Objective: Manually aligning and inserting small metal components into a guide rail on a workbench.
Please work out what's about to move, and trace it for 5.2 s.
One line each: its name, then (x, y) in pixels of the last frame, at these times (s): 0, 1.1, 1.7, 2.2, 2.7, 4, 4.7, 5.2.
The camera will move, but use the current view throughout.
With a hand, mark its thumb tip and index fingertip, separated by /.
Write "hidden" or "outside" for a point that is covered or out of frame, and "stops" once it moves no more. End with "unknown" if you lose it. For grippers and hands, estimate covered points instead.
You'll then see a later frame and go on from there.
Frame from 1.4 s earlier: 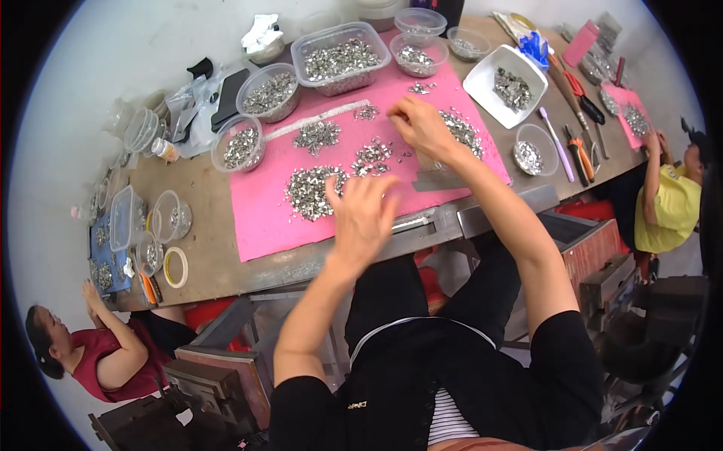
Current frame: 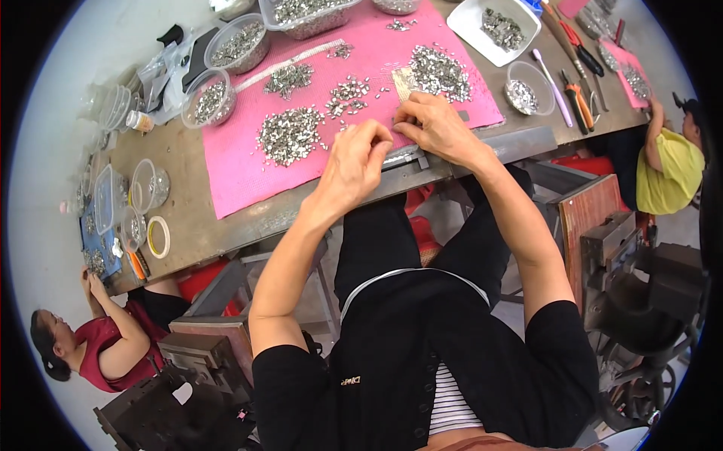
dark metal guide rail jig: (386, 161) (386, 161) (386, 161) (386, 161) (386, 161) (386, 161) (383, 161) (403, 159)
left hand: (386, 143)/(384, 138) (323, 58)/(317, 56) (345, 83)/(340, 81) (387, 127)/(387, 124) (389, 127)/(387, 124) (386, 161)/(382, 157) (392, 159)/(383, 148) (404, 116)/(421, 87)
right hand: (400, 125)/(399, 119) (408, 129)/(412, 124) (399, 155)/(404, 150) (408, 139)/(410, 133) (411, 29)/(412, 26) (409, 120)/(408, 112) (410, 153)/(409, 146) (421, 154)/(416, 141)

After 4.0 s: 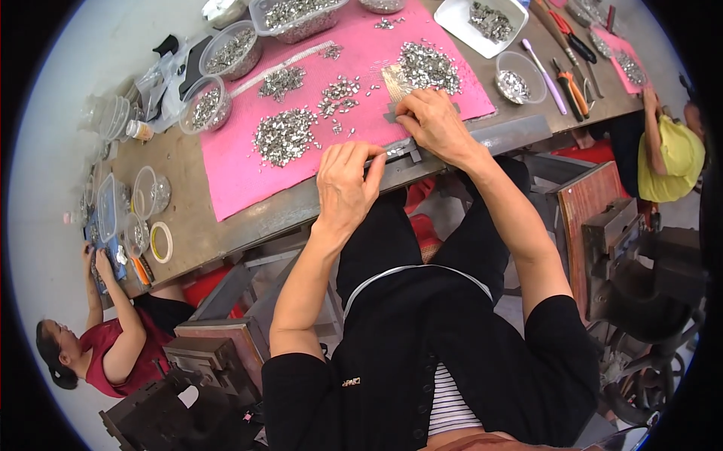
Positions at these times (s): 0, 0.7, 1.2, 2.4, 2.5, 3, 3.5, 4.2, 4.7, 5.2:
left hand: (379, 158)/(375, 154) (386, 156)/(376, 145) (396, 113)/(410, 84) (389, 104)/(383, 100) (395, 105)/(385, 101) (385, 105)/(383, 104) (382, 150)/(376, 147) (376, 150)/(371, 149) (378, 157)/(377, 150) (375, 167)/(375, 150)
right hand: (400, 117)/(399, 109) (403, 150)/(402, 142) (414, 149)/(408, 137) (419, 143)/(416, 138) (419, 143)/(416, 138) (423, 120)/(418, 112) (403, 104)/(404, 100) (408, 112)/(410, 108) (398, 149)/(403, 143) (398, 153)/(398, 147)

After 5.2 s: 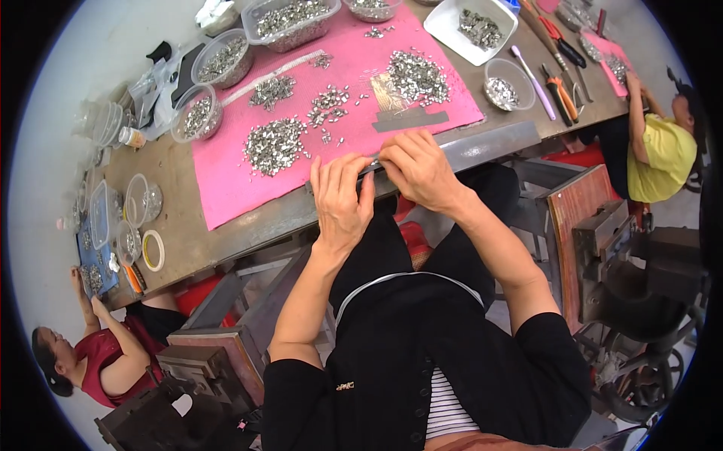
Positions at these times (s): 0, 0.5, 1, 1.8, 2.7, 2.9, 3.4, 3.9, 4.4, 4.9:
dark metal guide rail jig: (369, 168) (370, 165) (368, 167) (365, 167) (347, 173) (347, 173) (347, 173) (347, 173) (347, 173) (341, 175)
left hand: (366, 175)/(365, 159) (365, 173)/(364, 158) (365, 171)/(363, 154) (368, 170)/(365, 153) (319, 153)/(319, 146) (317, 153)/(314, 147) (313, 148)/(311, 145) (321, 156)/(320, 152) (321, 158)/(319, 154) (305, 169)/(301, 167)
right hand: (388, 161)/(388, 155) (404, 112)/(404, 105) (386, 151)/(390, 146) (384, 161)/(384, 157) (343, 136)/(332, 131) (336, 137)/(331, 130) (346, 129)/(348, 124) (367, 138)/(367, 133) (370, 136)/(376, 130) (352, 167)/(354, 163)

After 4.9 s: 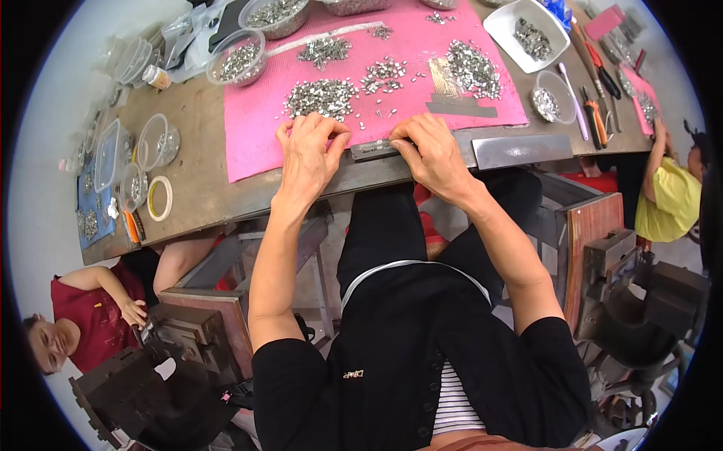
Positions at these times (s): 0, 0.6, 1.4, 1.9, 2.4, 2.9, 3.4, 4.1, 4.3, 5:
dark metal guide rail jig: (382, 149) (378, 149) (393, 147) (387, 147) (389, 150) (403, 148) (403, 148) (403, 148) (403, 148) (389, 147)
left hand: (346, 135)/(342, 132) (348, 137)/(346, 132) (384, 151)/(382, 140) (382, 155)/(380, 133) (379, 150)/(375, 133) (328, 71)/(315, 70) (328, 68)/(323, 66) (367, 85)/(365, 83) (374, 111)/(370, 109) (377, 114)/(372, 110)
right hand: (397, 142)/(400, 139) (395, 145)/(397, 141) (404, 118)/(404, 115) (406, 141)/(405, 135) (415, 160)/(404, 145) (356, 57)/(353, 50) (339, 44)/(336, 42) (419, 108)/(419, 104) (420, 110)/(414, 103) (414, 142)/(415, 136)

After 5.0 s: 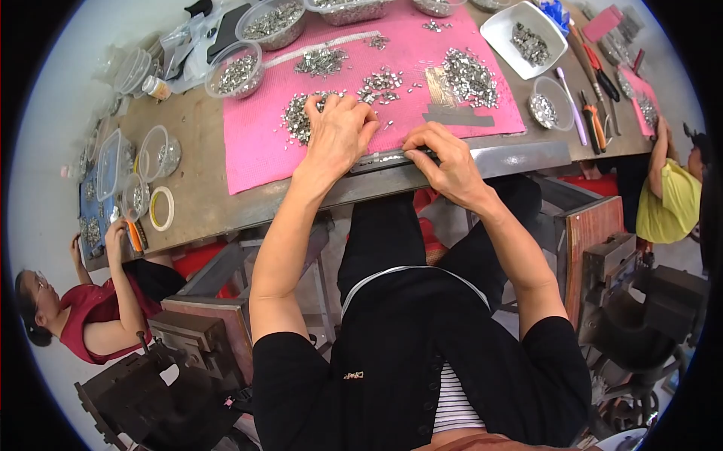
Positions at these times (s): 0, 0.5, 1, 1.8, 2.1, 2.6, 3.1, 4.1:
dark metal guide rail jig: (386, 159) (391, 158) (403, 154) (407, 158) (408, 157) (405, 158) (397, 159) (393, 159)
left hand: (374, 126)/(369, 121) (378, 130)/(377, 126) (392, 154)/(390, 149) (396, 160)/(395, 154) (393, 158)/(392, 152) (394, 161)/(395, 155) (325, 77)/(314, 77) (319, 74)/(315, 71)
right hand: (410, 153)/(411, 147) (425, 147)/(420, 140) (437, 135)/(433, 131) (351, 66)/(348, 65) (356, 66)/(357, 62) (425, 118)/(429, 116) (420, 122)/(423, 118) (417, 154)/(421, 148)

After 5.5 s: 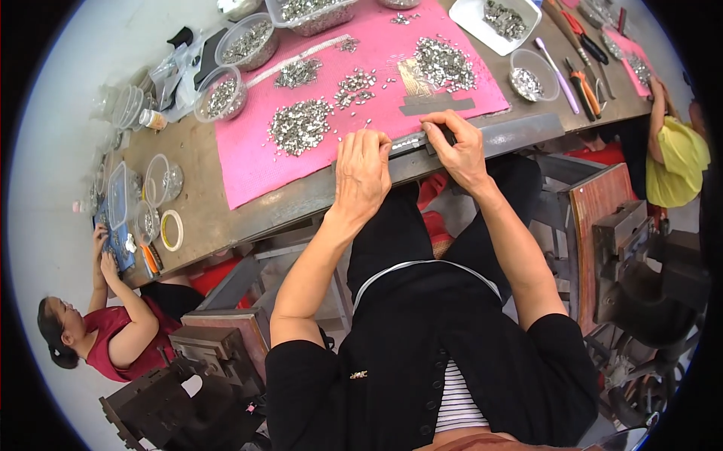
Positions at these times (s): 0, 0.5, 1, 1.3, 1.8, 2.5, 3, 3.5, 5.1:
dark metal guide rail jig: (398, 145) (397, 147) (383, 149) (466, 151) (613, 232) (618, 240) (619, 244) stops
large dark press handwheel: hidden hidden hidden (665, 370) (665, 370) (651, 384) (652, 382) (657, 379) (675, 359)
left hand: (386, 145)/(382, 141) (387, 156)/(386, 145) (348, 170)/(335, 153) (427, 154)/(427, 133) (621, 201)/(629, 198) (615, 252)/(629, 222) (602, 269)/(629, 233) (607, 268)/(631, 232) (615, 245)/(625, 237)
right hand: (427, 125)/(425, 119) (426, 127)/(425, 121) (431, 159)/(426, 126) (517, 191)/(529, 161) (602, 263)/(614, 273) (611, 409)/(608, 425) unknown

